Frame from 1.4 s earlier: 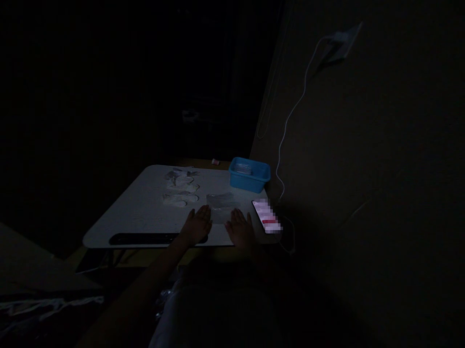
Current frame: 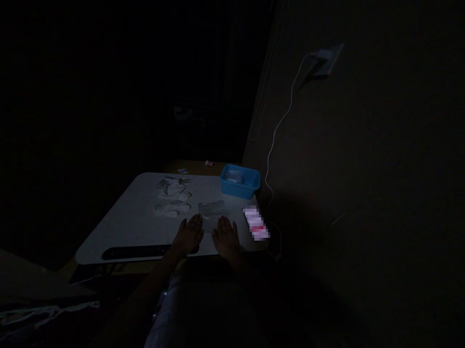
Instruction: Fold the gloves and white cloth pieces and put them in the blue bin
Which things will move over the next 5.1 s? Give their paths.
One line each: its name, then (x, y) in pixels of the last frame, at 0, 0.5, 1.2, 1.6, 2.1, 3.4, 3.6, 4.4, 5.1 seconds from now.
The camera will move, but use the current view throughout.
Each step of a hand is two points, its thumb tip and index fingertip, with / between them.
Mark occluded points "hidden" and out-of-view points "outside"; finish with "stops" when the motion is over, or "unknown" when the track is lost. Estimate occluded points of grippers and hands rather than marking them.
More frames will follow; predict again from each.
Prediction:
right hand: (214, 231)/(218, 219) (215, 230)/(218, 218) (219, 228)/(222, 218) (220, 228)/(221, 218) (220, 228)/(221, 218) (220, 228)/(221, 218) (206, 236)/(209, 222) (224, 235)/(232, 224) (225, 235)/(232, 224)

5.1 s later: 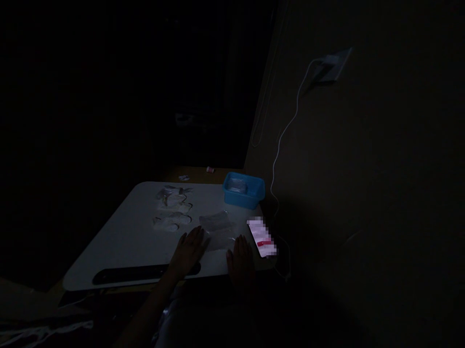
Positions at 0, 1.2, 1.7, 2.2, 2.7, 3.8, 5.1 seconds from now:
left hand: (203, 245)/(207, 235) (201, 246)/(206, 232) (203, 245)/(205, 232) (203, 244)/(205, 232) (202, 245)/(204, 232) (204, 236)/(204, 223) (204, 236)/(203, 223)
right hand: (229, 251)/(236, 238) (205, 247)/(209, 231) (224, 234)/(230, 224) (223, 237)/(226, 225) (230, 235)/(231, 223) (206, 236)/(206, 222) (222, 218)/(225, 210)

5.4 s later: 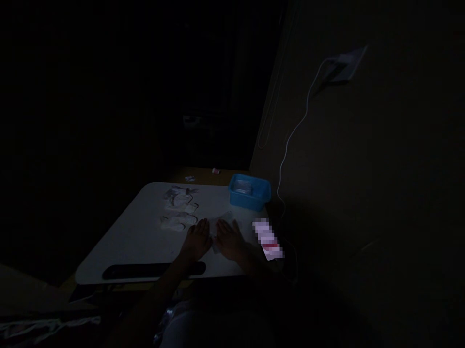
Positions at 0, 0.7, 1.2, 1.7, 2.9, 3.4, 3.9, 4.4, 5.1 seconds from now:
thin translucent white cloth piece: (221, 230) (221, 229) (224, 232) (224, 232) (222, 234) (223, 232) (221, 236) (223, 234) (222, 239)
right hand: (213, 237)/(214, 225) (215, 247)/(216, 230) (222, 260)/(223, 240) (216, 266)/(218, 246) (227, 259)/(229, 243) (217, 263)/(220, 245) (222, 264)/(225, 246) (210, 255)/(212, 238) (231, 235)/(235, 224)

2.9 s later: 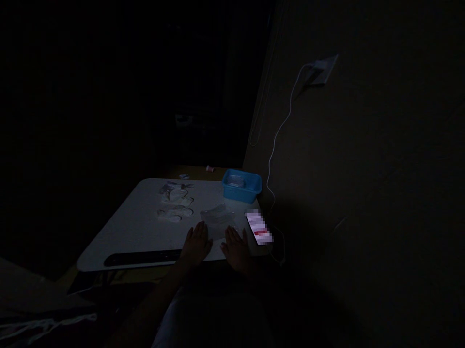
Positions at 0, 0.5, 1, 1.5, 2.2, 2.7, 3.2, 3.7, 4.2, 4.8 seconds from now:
thin translucent white cloth piece: (217, 222) (218, 221) (216, 225) (218, 223) (217, 228) (216, 232) (219, 228) (219, 229) (217, 236) (217, 237)
right hand: (222, 244)/(224, 231) (213, 248)/(215, 233) (218, 248)/(220, 233) (206, 240)/(208, 227) (225, 224)/(229, 214) (213, 223)/(212, 214) (227, 222)/(224, 213) (230, 249)/(230, 230) (235, 267)/(226, 245) (232, 252)/(228, 235)

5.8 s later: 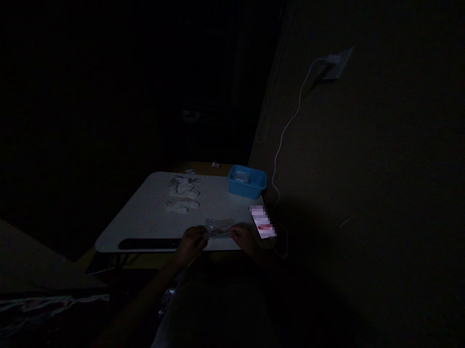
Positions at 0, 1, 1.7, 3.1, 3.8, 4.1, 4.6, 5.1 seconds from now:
thin translucent white cloth piece: (219, 228) (219, 227) (220, 226) (224, 228) (229, 226) (229, 226) (222, 228) (223, 227)
left hand: (206, 239)/(208, 237) (206, 236)/(206, 235) (206, 233)/(207, 234) (216, 235)/(217, 221) (214, 239)/(218, 224) (212, 238)/(218, 224) (216, 236)/(216, 222) (216, 236)/(216, 222)
right hand: (233, 234)/(227, 233) (231, 228)/(231, 229) (233, 227)/(228, 222) (236, 227)/(232, 216) (211, 235)/(213, 220) (209, 235)/(212, 221) (222, 233)/(226, 221) (226, 233)/(231, 220)

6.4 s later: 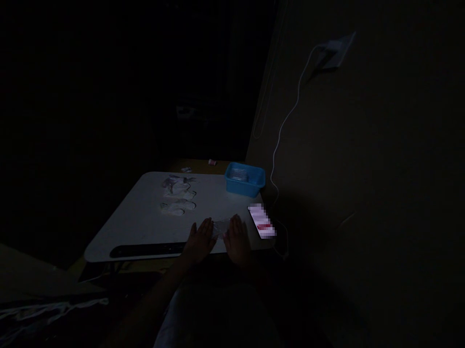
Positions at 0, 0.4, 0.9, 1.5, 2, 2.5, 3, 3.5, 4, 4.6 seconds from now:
left hand: (214, 237)/(214, 223) (212, 238)/(214, 224) (215, 237)/(214, 223) (225, 241)/(225, 225) (218, 237)/(217, 224) (214, 236)/(214, 223) stops
right hand: (223, 234)/(229, 219) (211, 236)/(213, 223) (225, 232)/(228, 220) (226, 232)/(228, 220) (227, 232)/(229, 220) (228, 230)/(229, 218) (216, 235)/(218, 222) (232, 230)/(235, 219) (213, 236)/(215, 223) (229, 231)/(230, 219)

